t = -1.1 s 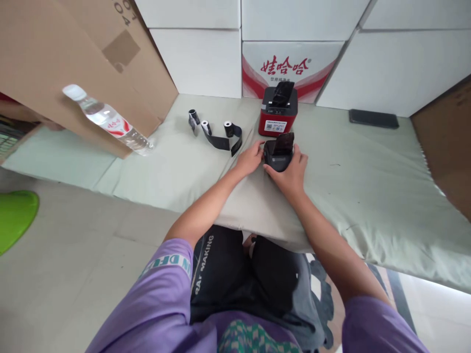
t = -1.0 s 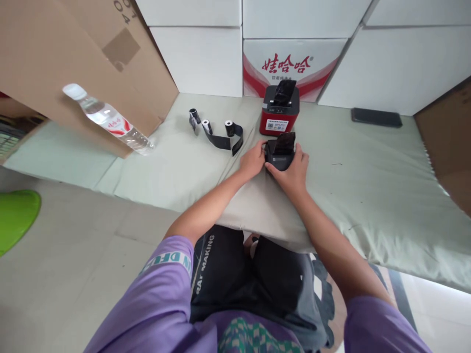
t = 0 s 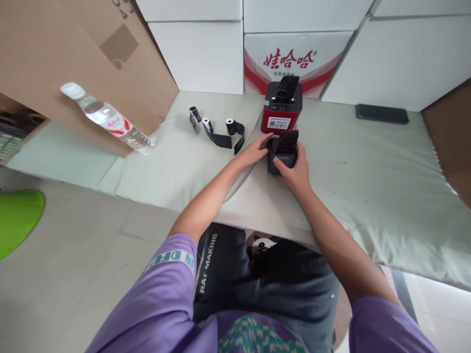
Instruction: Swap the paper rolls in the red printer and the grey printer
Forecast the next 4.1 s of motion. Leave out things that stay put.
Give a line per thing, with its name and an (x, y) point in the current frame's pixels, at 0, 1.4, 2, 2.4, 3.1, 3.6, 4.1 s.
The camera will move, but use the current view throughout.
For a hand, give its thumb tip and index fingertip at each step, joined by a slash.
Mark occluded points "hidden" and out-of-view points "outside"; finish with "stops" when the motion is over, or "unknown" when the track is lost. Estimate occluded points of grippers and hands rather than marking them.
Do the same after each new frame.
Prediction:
thin paper roll with dark tail: hidden hidden (282, 149) (283, 148) (200, 122) (190, 135) (190, 133)
left hand: (265, 153)/(276, 133) (273, 144)/(275, 130) (276, 144)/(275, 143) (281, 149)/(278, 143) (200, 122)/(196, 122) (187, 140)/(192, 131) (188, 136)/(195, 128)
right hand: (274, 160)/(292, 139) (285, 153)/(300, 137) (290, 158)/(288, 149) (304, 152)/(306, 142) stops

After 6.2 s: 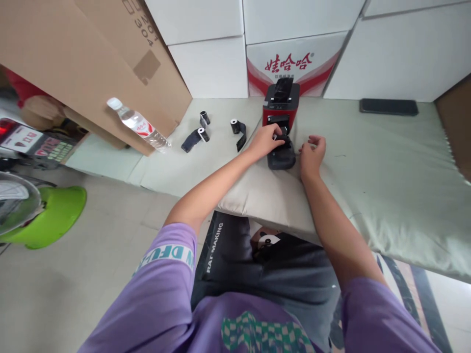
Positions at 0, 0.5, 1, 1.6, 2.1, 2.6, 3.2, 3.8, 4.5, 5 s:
left hand: (280, 143)/(281, 137) (276, 145)/(284, 142) (273, 142)/(283, 141) (273, 144)/(285, 144) (275, 142)/(273, 146) (274, 146)/(273, 149) (271, 155)/(277, 156) (271, 141)/(272, 135) (267, 137)/(270, 133) (261, 137)/(265, 134)

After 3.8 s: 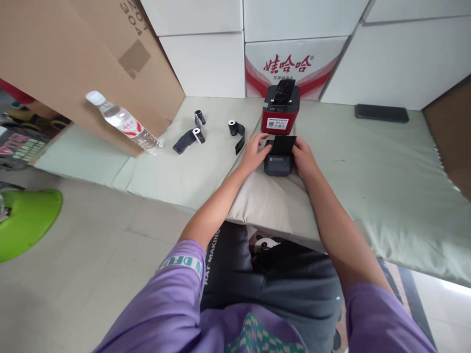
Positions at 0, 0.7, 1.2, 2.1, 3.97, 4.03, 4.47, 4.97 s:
small grey printer: (279, 159) (279, 158) (286, 150) (324, 131) stops
red printer with black lid: (280, 110) (280, 110) (280, 110) (280, 110) (290, 109) (288, 113) (284, 153) (283, 152)
left hand: (271, 144)/(272, 138) (267, 140)/(270, 135) (260, 140)/(265, 136) (263, 143)/(266, 137) (261, 107)/(271, 113) (262, 112)/(271, 117) (264, 150)/(273, 150) (262, 131)/(269, 116)
right hand: (284, 141)/(282, 140) (288, 151)/(289, 141) (274, 160)/(312, 134) (283, 132)/(305, 108) (276, 131)/(311, 99) (276, 137)/(315, 102) (275, 171)/(301, 142) unknown

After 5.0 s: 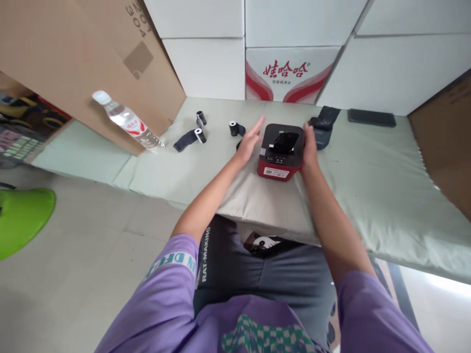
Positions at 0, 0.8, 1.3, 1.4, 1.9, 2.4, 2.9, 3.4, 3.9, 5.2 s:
black paper roll with glossy tail: hidden hidden (281, 149) (281, 149) (281, 149) (281, 149) (282, 145) (243, 119) (213, 125) (219, 131)
left hand: (262, 134)/(268, 119) (262, 153)/(264, 126) (264, 150)/(264, 123) (264, 150)/(264, 123) (262, 150)/(271, 135) (273, 140)/(276, 142) (269, 150)/(274, 152) (248, 117)/(240, 124) (218, 119)/(208, 125) (231, 125)/(231, 117)

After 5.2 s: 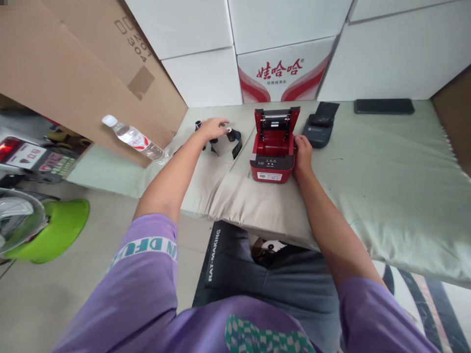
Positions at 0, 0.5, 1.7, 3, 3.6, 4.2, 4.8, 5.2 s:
thick black paper roll: (231, 134) (230, 129) (267, 135) (274, 134) (271, 144) (272, 149) stops
left hand: (228, 130)/(228, 122) (234, 132)/(233, 128) (266, 136)/(261, 139) (268, 141)/(275, 130) (270, 150)/(270, 149) (265, 145)/(267, 151) (264, 152)/(261, 156) (266, 146)/(263, 138)
right hand: (296, 133)/(293, 140) (296, 132)/(293, 140) (262, 156)/(267, 137) unknown

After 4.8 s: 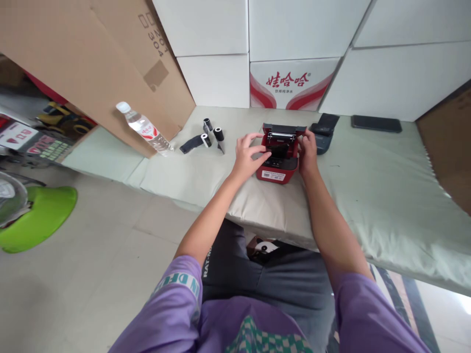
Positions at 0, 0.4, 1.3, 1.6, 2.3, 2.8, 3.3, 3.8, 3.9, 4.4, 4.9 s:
left hand: (271, 152)/(267, 156) (274, 147)/(271, 139) (262, 143)/(264, 134) (263, 142)/(265, 134) (273, 151)/(270, 154) (262, 143)/(266, 138) (261, 154)/(266, 132) (262, 154)/(268, 135) (262, 153)/(269, 137) stops
right hand: (303, 136)/(295, 131) (303, 138)/(297, 135) (295, 143)/(291, 138) (295, 145)/(291, 138) (295, 146)/(292, 138) (294, 147)/(293, 137) (303, 142)/(298, 136) (295, 144)/(293, 136) (295, 143)/(293, 137) (294, 145)/(293, 137) (305, 140)/(294, 136)

